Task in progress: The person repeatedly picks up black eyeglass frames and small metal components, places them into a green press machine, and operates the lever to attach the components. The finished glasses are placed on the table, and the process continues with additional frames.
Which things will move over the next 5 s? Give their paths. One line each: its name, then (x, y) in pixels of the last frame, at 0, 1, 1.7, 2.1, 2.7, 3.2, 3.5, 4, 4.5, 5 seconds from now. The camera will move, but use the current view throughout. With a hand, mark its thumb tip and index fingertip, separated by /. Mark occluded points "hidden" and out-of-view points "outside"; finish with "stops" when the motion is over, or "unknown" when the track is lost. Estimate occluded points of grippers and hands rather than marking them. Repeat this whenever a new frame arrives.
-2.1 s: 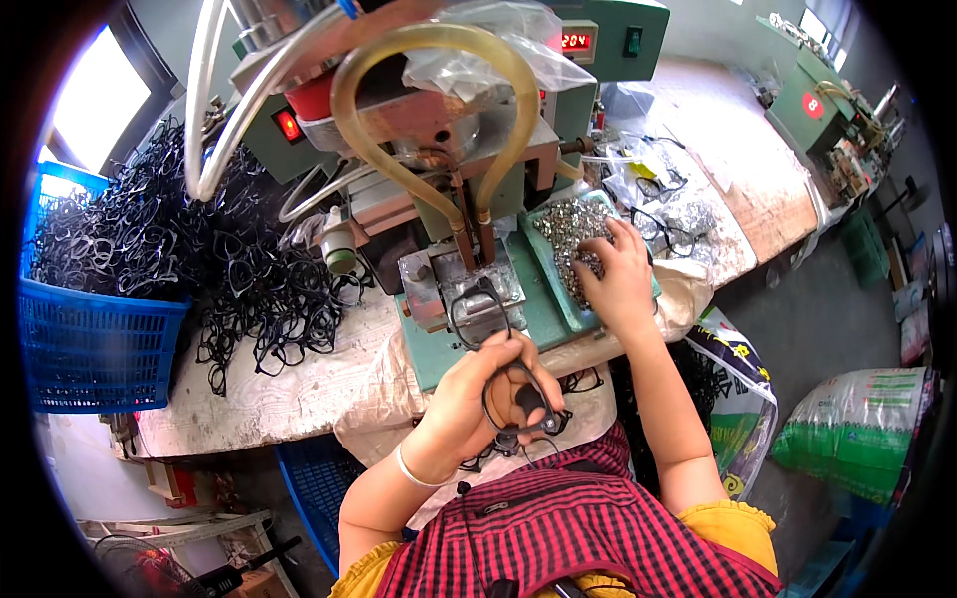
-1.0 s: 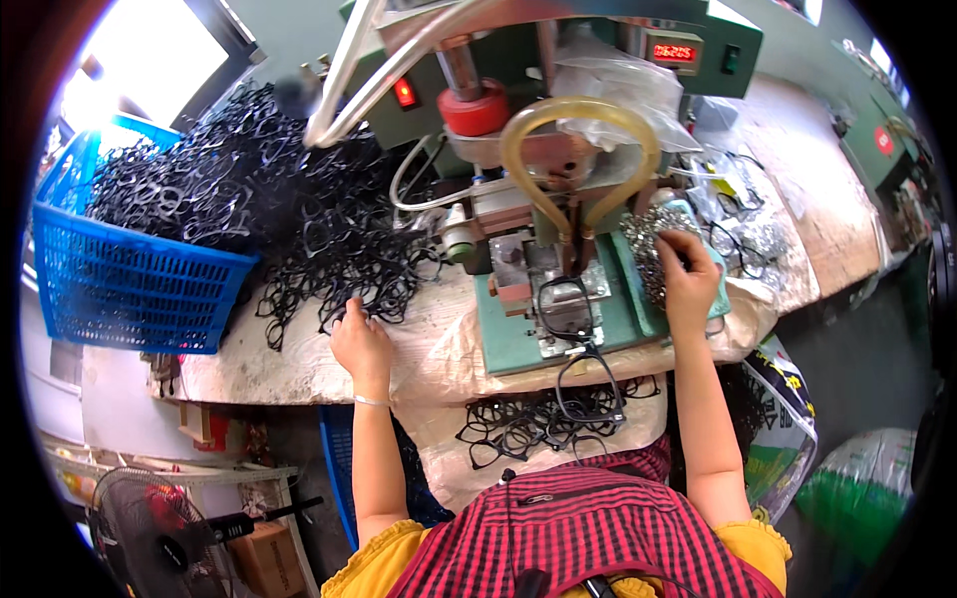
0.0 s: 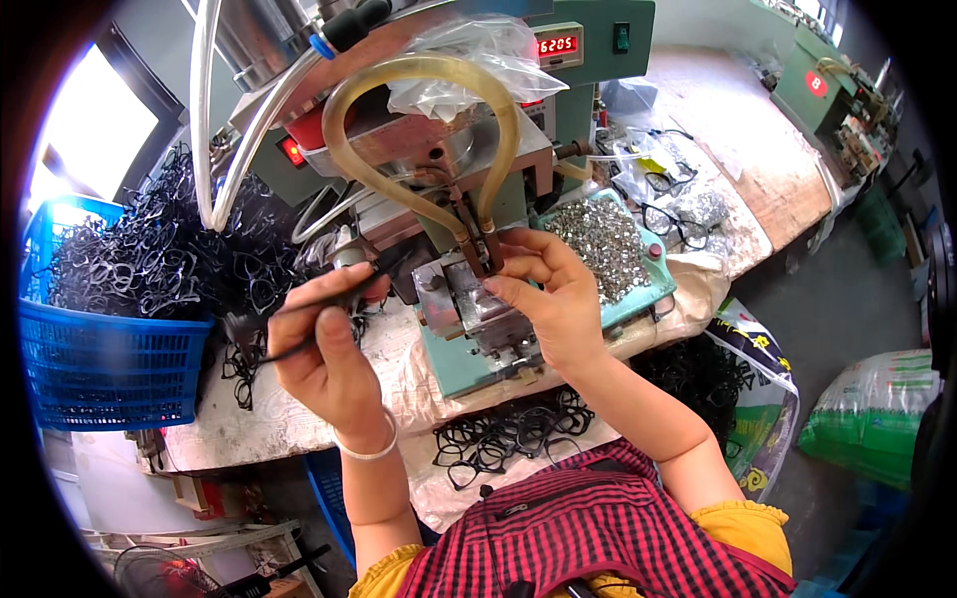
black eyeglass frame: (326, 303) (513, 364) (513, 364) (513, 364) hidden hidden hidden hidden hidden hidden
black eyeglass frame: hidden (343, 382) (322, 372) (357, 377) (333, 388) (340, 356) (330, 293) (518, 360) (528, 358) (528, 358)
left hand: (325, 314)/(331, 290) (412, 386)/(410, 370) (333, 372)/(332, 367) (345, 364)/(335, 378) (342, 392)/(336, 393) (303, 365)/(316, 333) (321, 306)/(322, 283) (515, 375)/(523, 367) (466, 407)/(456, 395) (355, 292)/(344, 301)
right hand: (492, 284)/(500, 240) (580, 230)/(582, 221) (596, 221)/(598, 212) (512, 277)/(516, 256) (583, 241)/(580, 226) (533, 269)/(533, 254) (493, 284)/(505, 243) (601, 263)/(604, 251) (635, 237)/(633, 229) (594, 236)/(595, 227)

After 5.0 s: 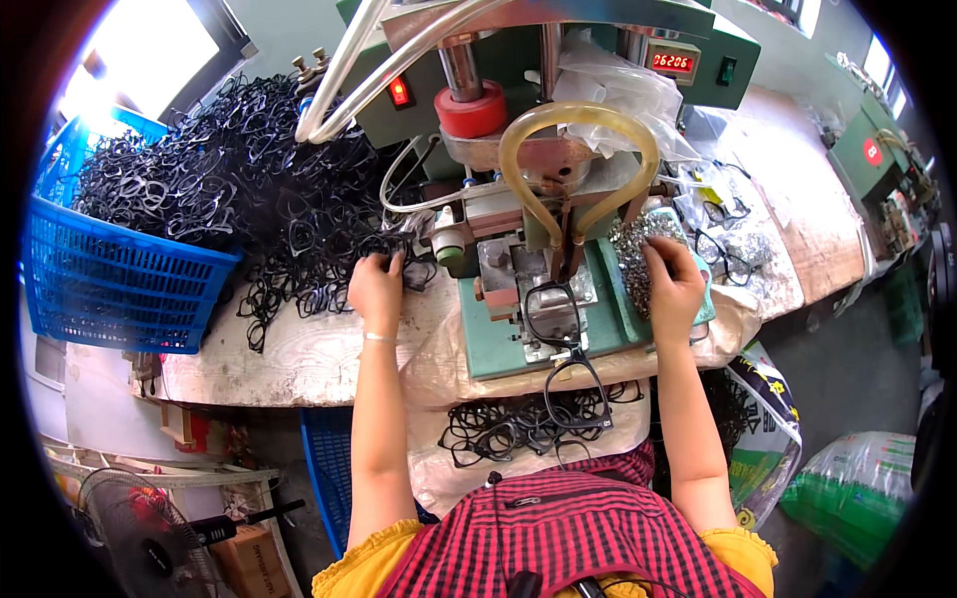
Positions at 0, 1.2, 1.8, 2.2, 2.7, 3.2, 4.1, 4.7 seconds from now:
black eyeglass frame: (392, 260) (425, 283) (568, 356) (565, 358) (565, 358) (565, 358) hidden hidden
black eyeglass frame: hidden hidden (379, 354) (379, 354) (326, 352) (412, 340) (559, 353) (562, 359)
left hand: (396, 257)/(382, 264) (400, 294)/(397, 266) (559, 372)/(573, 360) (293, 360)/(277, 339) (342, 357)/(336, 342) (407, 319)/(413, 323) (567, 335)/(577, 350) (373, 334)/(374, 335)
right hand: (650, 251)/(652, 242) (563, 289)/(579, 232) (653, 271)/(656, 264) (672, 272)/(668, 267) (685, 288)/(686, 279) (575, 271)/(589, 236) (649, 276)/(654, 266) (663, 249)/(654, 242)

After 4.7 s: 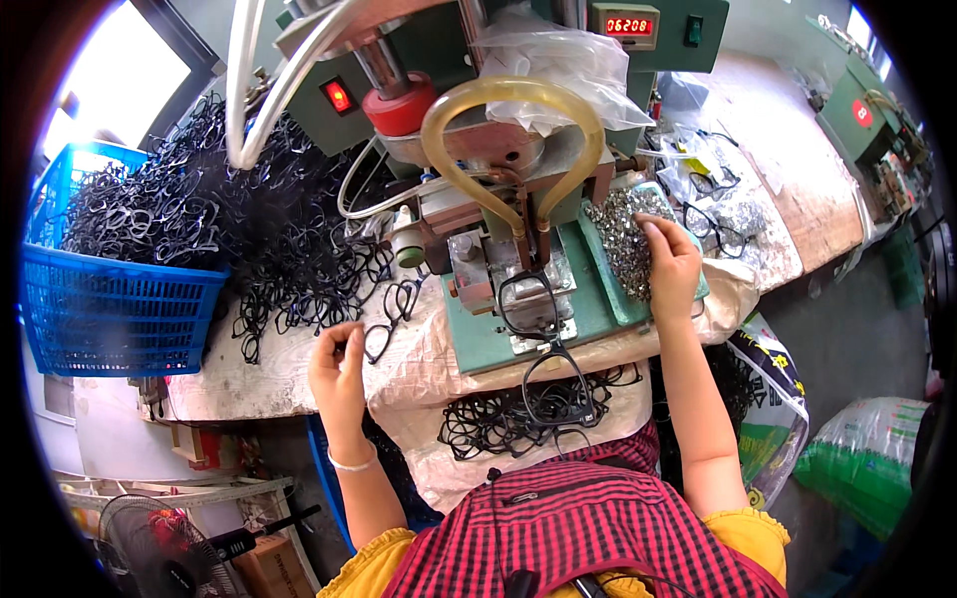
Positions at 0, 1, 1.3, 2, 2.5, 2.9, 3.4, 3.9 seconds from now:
black eyeglass frame: (389, 320) (413, 325) (417, 351) (551, 343) (547, 344) (547, 344) (547, 344) hidden
black eyeglass frame: hidden hidden (420, 285) (420, 285) (420, 285) (403, 293) (387, 302) (363, 249)
left hand: (360, 334)/(362, 335) (392, 304)/(409, 317) (372, 320)/(415, 334) (543, 313)/(563, 339) (387, 322)/(377, 311) (368, 289)/(367, 290) (371, 290)/(378, 285) (349, 268)/(355, 243)
right hand: (650, 225)/(640, 218) (555, 258)/(568, 228) (534, 264)/(552, 216) (624, 252)/(624, 244) (677, 243)/(676, 236) (636, 246)/(640, 236) (558, 256)/(566, 226) (533, 262)/(548, 218)

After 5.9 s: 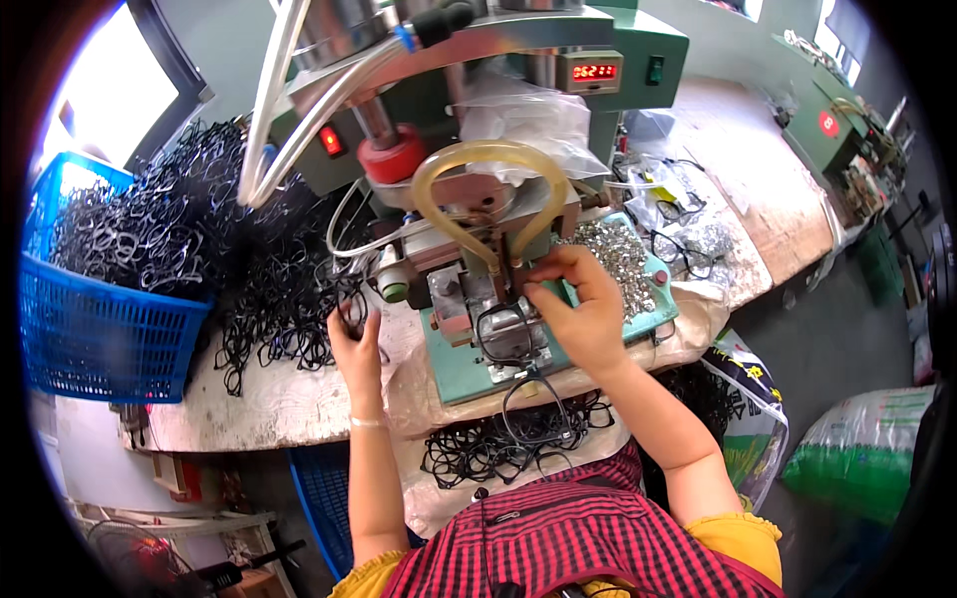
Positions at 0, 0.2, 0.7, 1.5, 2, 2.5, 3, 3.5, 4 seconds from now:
black eyeglass frame: (353, 299) (333, 371) (523, 366) hidden hidden (522, 370) hidden hidden hidden
black eyeglass frame: hidden hidden hidden hidden hidden (307, 325) (346, 306) (534, 365) (563, 360)
left hand: (357, 308)/(349, 303) (314, 338)/(345, 334) (533, 344)/(539, 371) (324, 336)/(298, 335) (350, 310)/(348, 309) (318, 318)/(315, 308) (369, 318)/(364, 301) (516, 386)/(537, 369) (361, 360)/(352, 348)
right hand: (543, 289)/(550, 262) (517, 295)/(532, 254) (585, 281)/(587, 256) (647, 247)/(646, 237) (675, 293)/(678, 281) (530, 288)/(540, 250) (510, 302)/(524, 246) (611, 284)/(613, 276) (654, 271)/(653, 262)

